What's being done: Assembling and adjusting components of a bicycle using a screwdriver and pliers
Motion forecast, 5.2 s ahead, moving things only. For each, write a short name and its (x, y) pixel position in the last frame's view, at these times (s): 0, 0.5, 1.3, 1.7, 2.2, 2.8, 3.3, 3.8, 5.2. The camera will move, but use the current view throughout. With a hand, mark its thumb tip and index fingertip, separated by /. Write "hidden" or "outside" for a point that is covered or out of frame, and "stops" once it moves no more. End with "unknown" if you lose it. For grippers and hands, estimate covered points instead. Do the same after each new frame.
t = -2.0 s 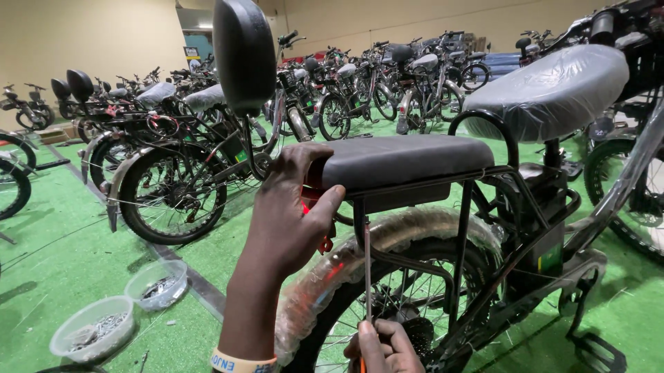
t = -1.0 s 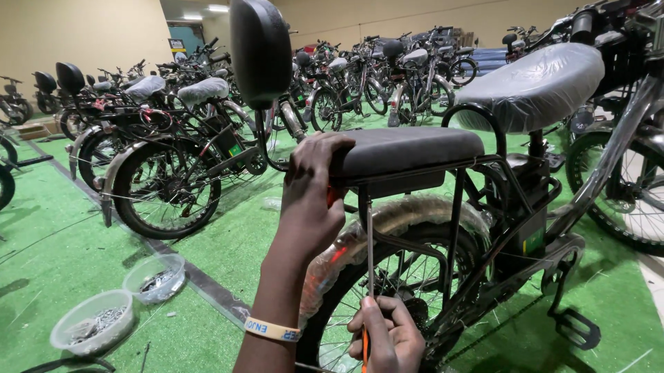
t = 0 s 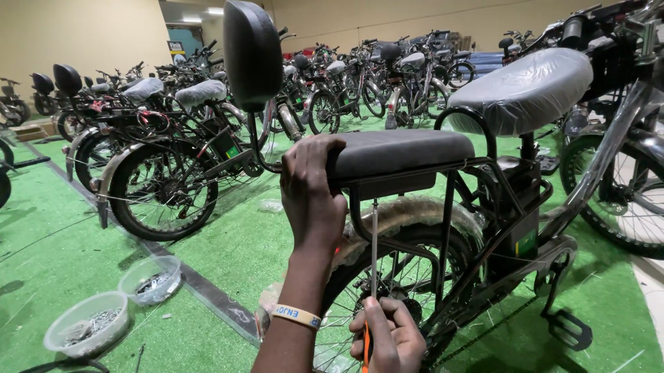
orange-handled screwdriver: (373, 288) (376, 290) (376, 290) (389, 289) (412, 294) outside outside outside outside
left hand: (319, 195)/(340, 143) (326, 197)/(341, 143) (326, 196)/(336, 147) (327, 200)/(329, 163) (378, 258)/(385, 243) outside outside outside outside
right hand: (370, 298)/(366, 309) (372, 300)/(366, 312) (373, 302)/(368, 315) (385, 303)/(380, 310) (407, 307)/(402, 313) outside outside outside outside

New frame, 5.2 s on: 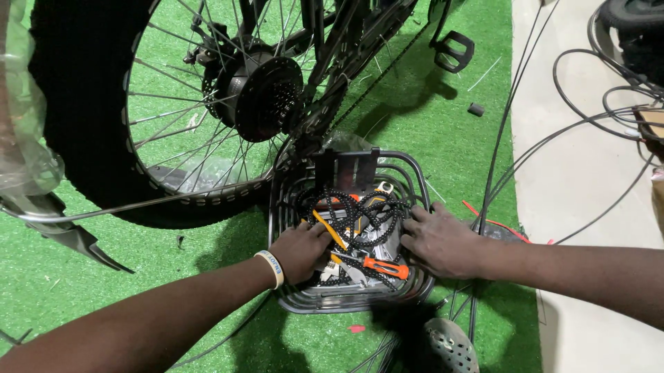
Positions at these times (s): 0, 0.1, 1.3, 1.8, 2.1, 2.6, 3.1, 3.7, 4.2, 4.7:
black bicycle basket of tools: (352, 234) (353, 234) (352, 234) (353, 234) (352, 232) (349, 238) (367, 246) (371, 226) (367, 278) hidden
left hand: (319, 260)/(327, 237) (316, 262)/(324, 239) (319, 259)/(327, 247) (325, 259)/(336, 236) (317, 260)/(337, 241) (306, 226)/(314, 214) (318, 262)/(315, 257) (297, 251)/(299, 202) (245, 289)/(253, 314) unknown
right hand: (412, 260)/(412, 243) (413, 261)/(412, 243) (416, 264)/(411, 244) (416, 257)/(408, 243) (416, 254)/(408, 243) (407, 274)/(418, 260) (438, 254)/(452, 248) (417, 193)/(430, 188) (472, 225)/(484, 282) unknown

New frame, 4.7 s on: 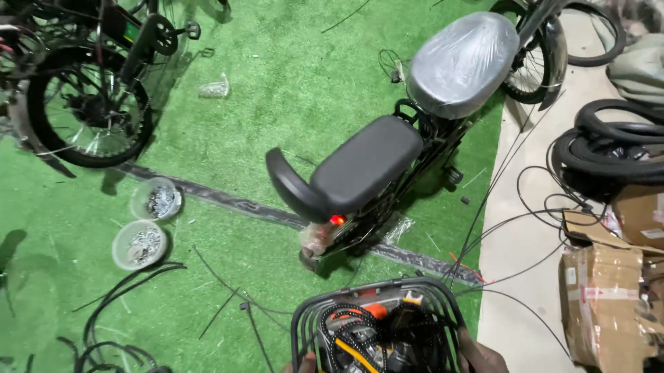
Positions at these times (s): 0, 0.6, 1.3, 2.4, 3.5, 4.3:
black bicycle basket of tools: (378, 337) (106, 335) outside outside (367, 109) (380, 121)
left hand: (305, 338)/(311, 355) outside outside outside unknown

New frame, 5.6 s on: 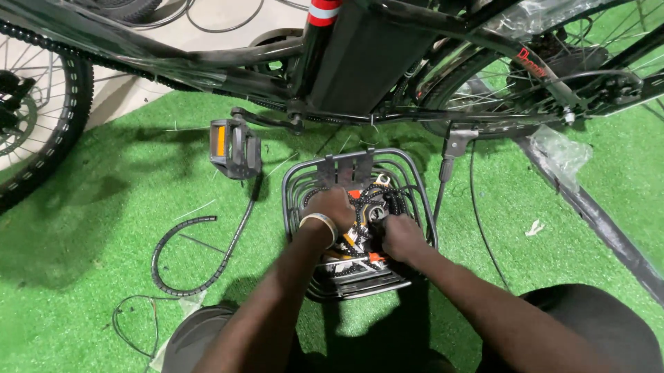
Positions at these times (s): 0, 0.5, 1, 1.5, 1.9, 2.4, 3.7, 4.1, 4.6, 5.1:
left hand: (352, 211)/(345, 214) (351, 213)/(345, 213) (345, 209)/(338, 206) (338, 201)/(335, 200) (341, 199)/(339, 195) (343, 194)/(338, 190) (380, 163)/(375, 158) (389, 164)/(386, 158) (395, 164)/(391, 158) (351, 184)/(347, 184)
right hand: (386, 242)/(389, 235) (392, 241)/(394, 240) (375, 242)/(378, 235) (357, 255)/(355, 253) (343, 238)/(346, 241) (363, 229)/(368, 222) (461, 108)/(472, 114) (469, 63)/(474, 67) (465, 73)/(480, 69) (441, 101)/(475, 89)

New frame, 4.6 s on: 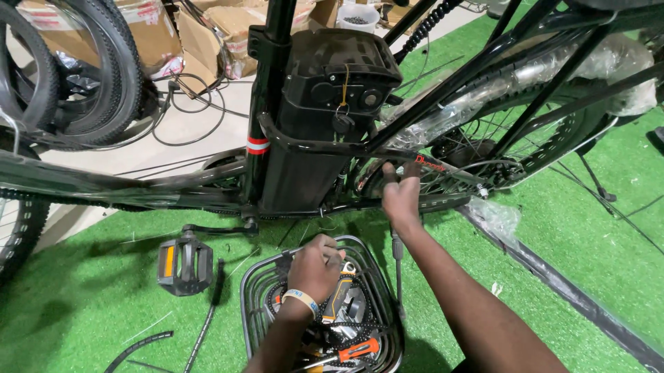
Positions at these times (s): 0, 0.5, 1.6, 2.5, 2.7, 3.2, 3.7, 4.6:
orange-handled screwdriver: (340, 355) (340, 355) (340, 355) (340, 355) (340, 355) (340, 355) (340, 355) (340, 369)
left hand: (340, 255)/(338, 248) (306, 277)/(303, 277) (280, 295)/(272, 288) (291, 299)/(284, 292) (296, 296)/(292, 290) (300, 301)/(294, 291) (300, 303)/(294, 289) outside/(317, 367)
right hand: (389, 169)/(401, 163) (371, 195)/(396, 183) (322, 330)/(315, 313) (333, 306)/(337, 302) (345, 333)/(349, 329) (338, 345)/(346, 339) (327, 290)/(330, 289) (377, 295)/(392, 279)

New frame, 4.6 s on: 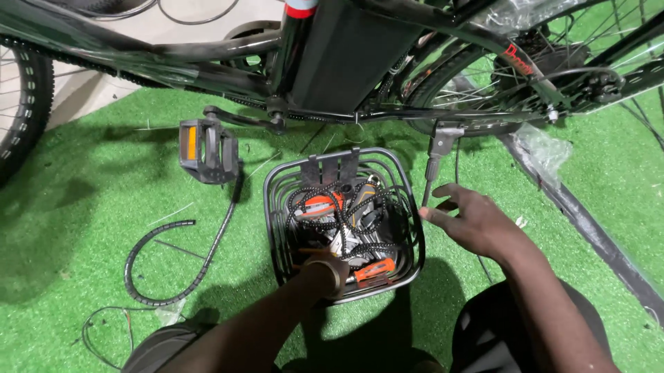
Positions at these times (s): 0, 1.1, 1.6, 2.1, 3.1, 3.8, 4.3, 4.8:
orange-handled screwdriver: (357, 276) (385, 212) (422, 182) (418, 198) (421, 206) (410, 215) (387, 210) (382, 237)
yellow-handled pliers: (311, 257) (311, 257) (311, 257) (311, 257) (311, 257) (310, 248) (309, 248) (365, 260)
left hand: (344, 279)/(334, 271) (353, 200)/(362, 207) (357, 264)/(359, 251) (348, 233)/(349, 237) (326, 217)/(327, 189) (344, 258)/(341, 242) (342, 246)/(336, 240) (342, 263)/(328, 266)
right hand: (423, 211)/(438, 197) (384, 221)/(382, 195) (416, 202)/(423, 200) (409, 211)/(418, 215) (412, 214)/(421, 202) (404, 230)/(406, 223) (382, 221)/(381, 207) (366, 268)/(349, 260)

